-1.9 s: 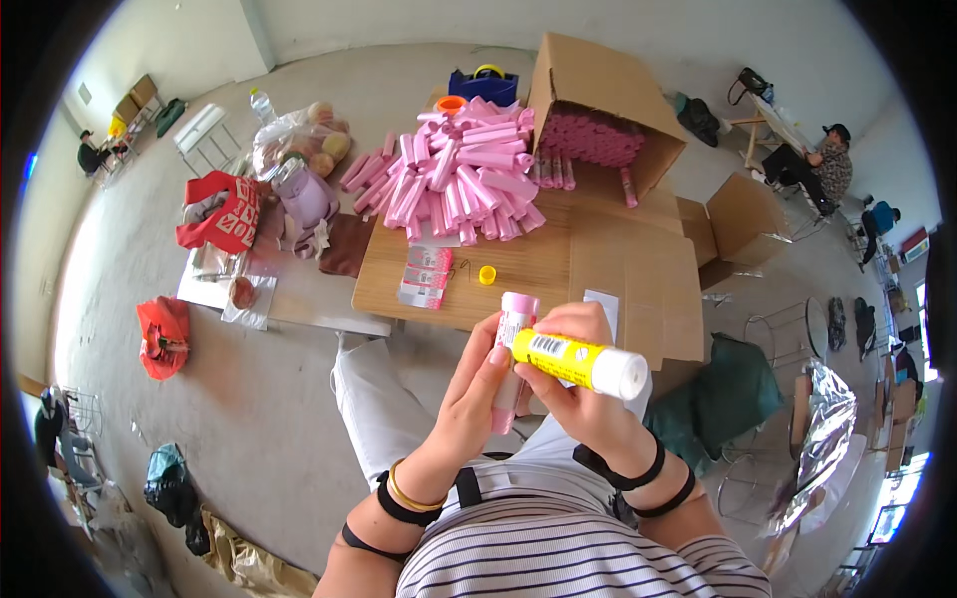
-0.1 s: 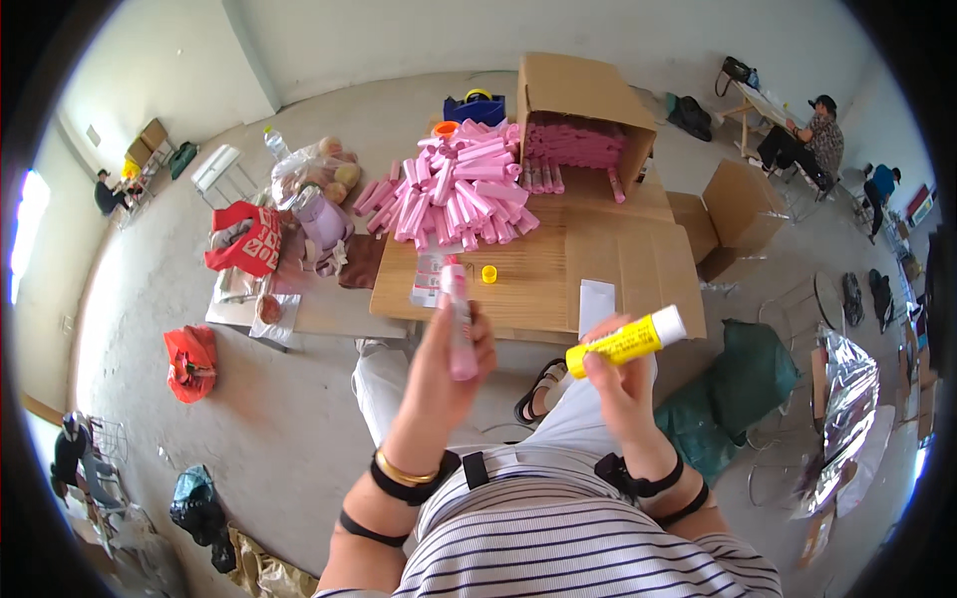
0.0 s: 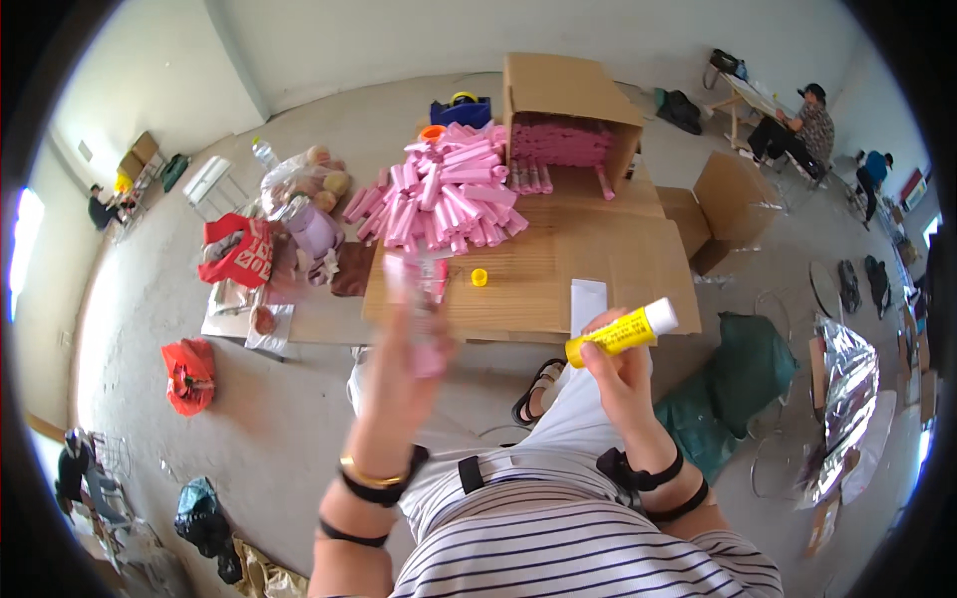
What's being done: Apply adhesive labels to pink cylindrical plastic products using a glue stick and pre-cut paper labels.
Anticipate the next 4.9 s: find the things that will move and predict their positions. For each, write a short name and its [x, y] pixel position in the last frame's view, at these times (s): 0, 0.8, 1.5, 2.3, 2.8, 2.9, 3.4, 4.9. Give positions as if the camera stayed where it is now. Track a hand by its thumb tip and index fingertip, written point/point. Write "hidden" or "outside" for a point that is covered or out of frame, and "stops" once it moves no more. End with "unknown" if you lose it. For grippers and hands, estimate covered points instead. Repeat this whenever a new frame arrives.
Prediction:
yellow glue stick: [621, 333] [608, 307] [528, 267] stops
pink plastic roll: [414, 314] [428, 292] [485, 269] [657, 249] [582, 193] [574, 187] [557, 177] [557, 177]
left hand: [389, 303]/[419, 297] [414, 308]/[415, 290] [510, 300]/[499, 277] [513, 344]/[506, 314] [485, 353]/[482, 344] [482, 354]/[480, 345] [446, 322]/[445, 313] [487, 200]/[486, 193]
right hand: [580, 349]/[593, 332] [576, 314]/[583, 309] [529, 280]/[540, 267] [688, 237]/[683, 222] [578, 197]/[581, 208] [572, 196]/[576, 204] [576, 201]/[576, 198] [575, 348]/[571, 346]

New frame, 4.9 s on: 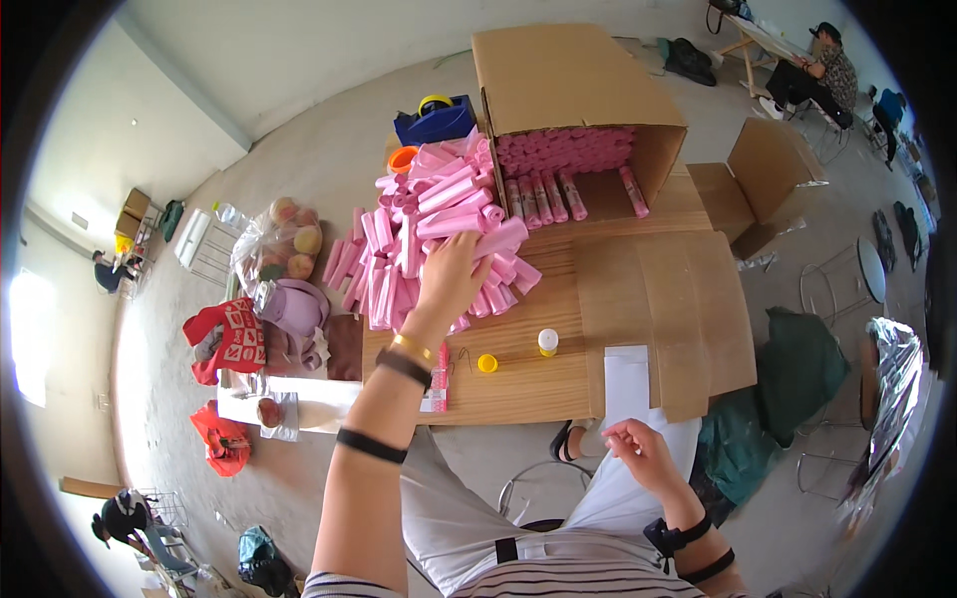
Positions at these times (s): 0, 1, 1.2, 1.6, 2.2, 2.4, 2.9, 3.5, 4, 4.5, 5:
pink plastic roll: [490, 242] [520, 538] [526, 558] [534, 583] [552, 572] [548, 568] [544, 576] [525, 548] [516, 518] [534, 502] [571, 514]
left hand: [485, 259]/[482, 247] [536, 561]/[507, 533] [506, 592]/[460, 568] outside/[490, 595] [510, 586]/[519, 562] [505, 576]/[516, 558] [503, 573]/[509, 571] [505, 550]/[500, 527] [502, 512]/[519, 501] [549, 521]/[550, 484] [574, 531]/[575, 523]
right hand: [612, 442]/[608, 436] [549, 571]/[523, 545] [559, 573]/[542, 544] [563, 585]/[564, 552] [585, 567]/[593, 555] [569, 567]/[582, 555] [552, 588]/[569, 575] [535, 571]/[544, 542] [539, 536]/[536, 508] [567, 525]/[552, 490] [579, 513]/[575, 503]

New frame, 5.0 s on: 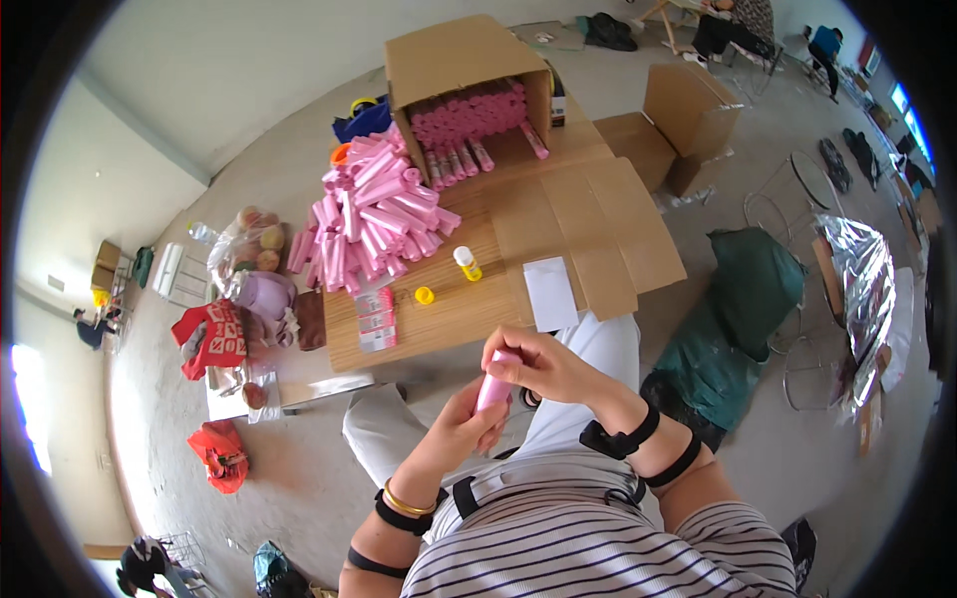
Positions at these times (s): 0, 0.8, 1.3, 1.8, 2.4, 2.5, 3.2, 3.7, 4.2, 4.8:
pink plastic roll: [495, 386] [549, 375] [558, 373] [591, 345] [618, 317] [620, 317] [562, 308] [482, 368] [425, 396] [414, 401]
white-backed paper label: [550, 293] [550, 293] [550, 293] [550, 293] [552, 287] [553, 288] [557, 284] [466, 353] [400, 402] [385, 416]
left hand: [505, 407]/[508, 404] [552, 395]/[541, 384] [551, 389]/[550, 389] [533, 354]/[537, 351] [550, 304]/[545, 317] [550, 301]/[546, 311] [550, 338]/[553, 315] [487, 389]/[489, 372] [428, 408]/[433, 394] [411, 402]/[414, 393]
right hand: [492, 371]/[492, 369] [567, 344]/[573, 351] [578, 365]/[575, 357] [619, 346]/[613, 340] [645, 322]/[639, 319] [647, 321]/[641, 318] [601, 310]/[589, 302] [528, 359]/[514, 339] [463, 384]/[455, 365] [444, 401]/[437, 383]

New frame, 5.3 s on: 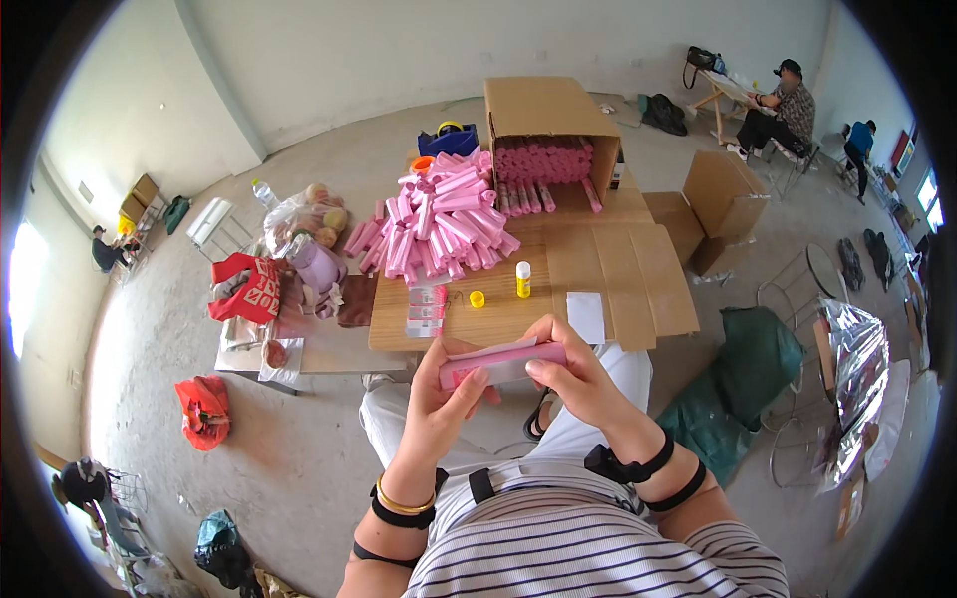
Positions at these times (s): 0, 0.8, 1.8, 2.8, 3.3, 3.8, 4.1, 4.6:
pink plastic roll: [502, 365] [510, 372] [513, 381] [525, 389] [519, 388] [526, 390] [524, 391] [513, 384]
white-backed paper label: [498, 363] [512, 373] [512, 383] [525, 389] [521, 391] [526, 392] [520, 391] [510, 381]
left hand: [482, 368]/[478, 356] [488, 369]/[489, 362] [488, 376]/[488, 374] [513, 393]/[505, 388] [510, 401]/[500, 389] [510, 392]/[499, 385] [508, 397]/[493, 385] [496, 386]/[470, 365]
right hand: [528, 364]/[528, 352] [539, 366]/[532, 358] [536, 378]/[524, 371] [564, 384]/[544, 384] [554, 389]/[539, 385] [552, 387]/[541, 380] [551, 397]/[539, 377] [537, 400]/[528, 365]

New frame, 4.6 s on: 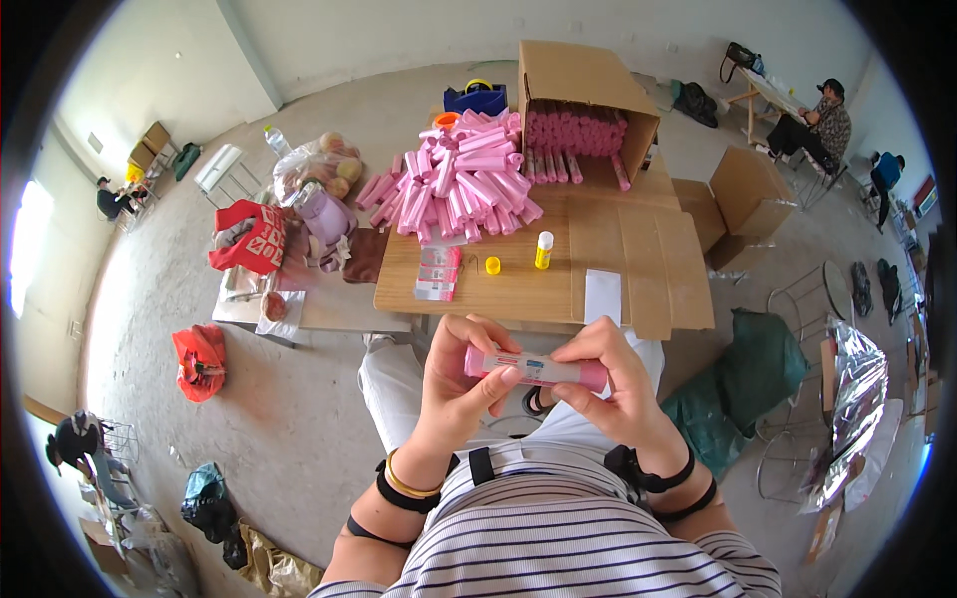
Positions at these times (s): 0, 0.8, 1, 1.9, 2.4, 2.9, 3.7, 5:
yellow glue stick: [543, 251] [543, 251] [543, 251] [543, 297] [524, 333] [550, 360] [564, 237] [548, 256]
pink plastic roll: [535, 369] [474, 300] [474, 297] [472, 337] [453, 350] [426, 340] [452, 340] [463, 316]
white-backed paper label: [534, 368] [474, 296] [474, 294] [474, 334] [453, 346] [425, 336] [452, 337] [466, 322]
left hand: [516, 371]/[489, 344] [462, 289]/[498, 285] [461, 282]/[504, 278] [454, 314]/[498, 296] [423, 336]/[471, 300] [399, 324]/[449, 322] [433, 317]/[484, 292] [466, 326]/[480, 307]
right hand: [558, 389]/[554, 351] [540, 295]/[551, 287] [547, 279]/[562, 258] [501, 306]/[499, 267] [473, 362]/[475, 323] [492, 395]/[490, 354] [544, 258]/[555, 252] [487, 316]/[486, 293]

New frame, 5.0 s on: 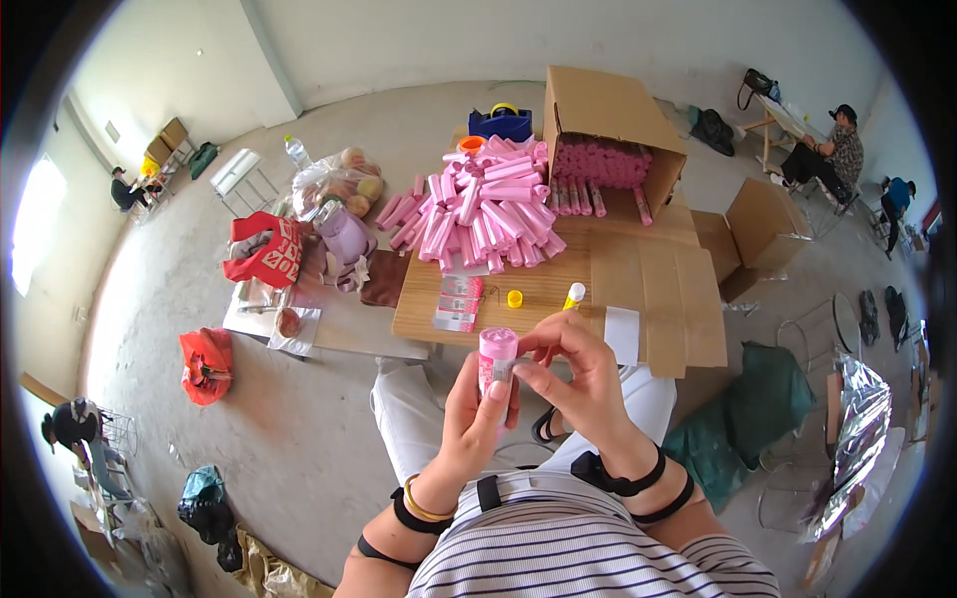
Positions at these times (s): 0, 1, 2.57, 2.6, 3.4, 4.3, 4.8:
yellow glue stick: [573, 298] [573, 298] [571, 300] [572, 300] [579, 408] [586, 432] [612, 357]
pink plastic roll: [496, 366] [507, 391] [508, 348] [507, 348] [511, 384] [516, 410] [505, 374]
white-backed paper label: [499, 372] [517, 404] [510, 351] [509, 351] hidden hidden [506, 375]
left hand: [499, 377]/[512, 356] [532, 412]/[519, 367] [511, 351]/[506, 324] [511, 351]/[506, 323] [516, 383]/[526, 351] [517, 402]/[537, 380] [492, 370]/[483, 316]
right hand: [521, 368]/[521, 345] [538, 399]/[538, 387] [567, 307]/[581, 295] [565, 306]/[579, 293] [563, 431]/[547, 412] [565, 445]/[547, 432] [589, 380]/[582, 356]

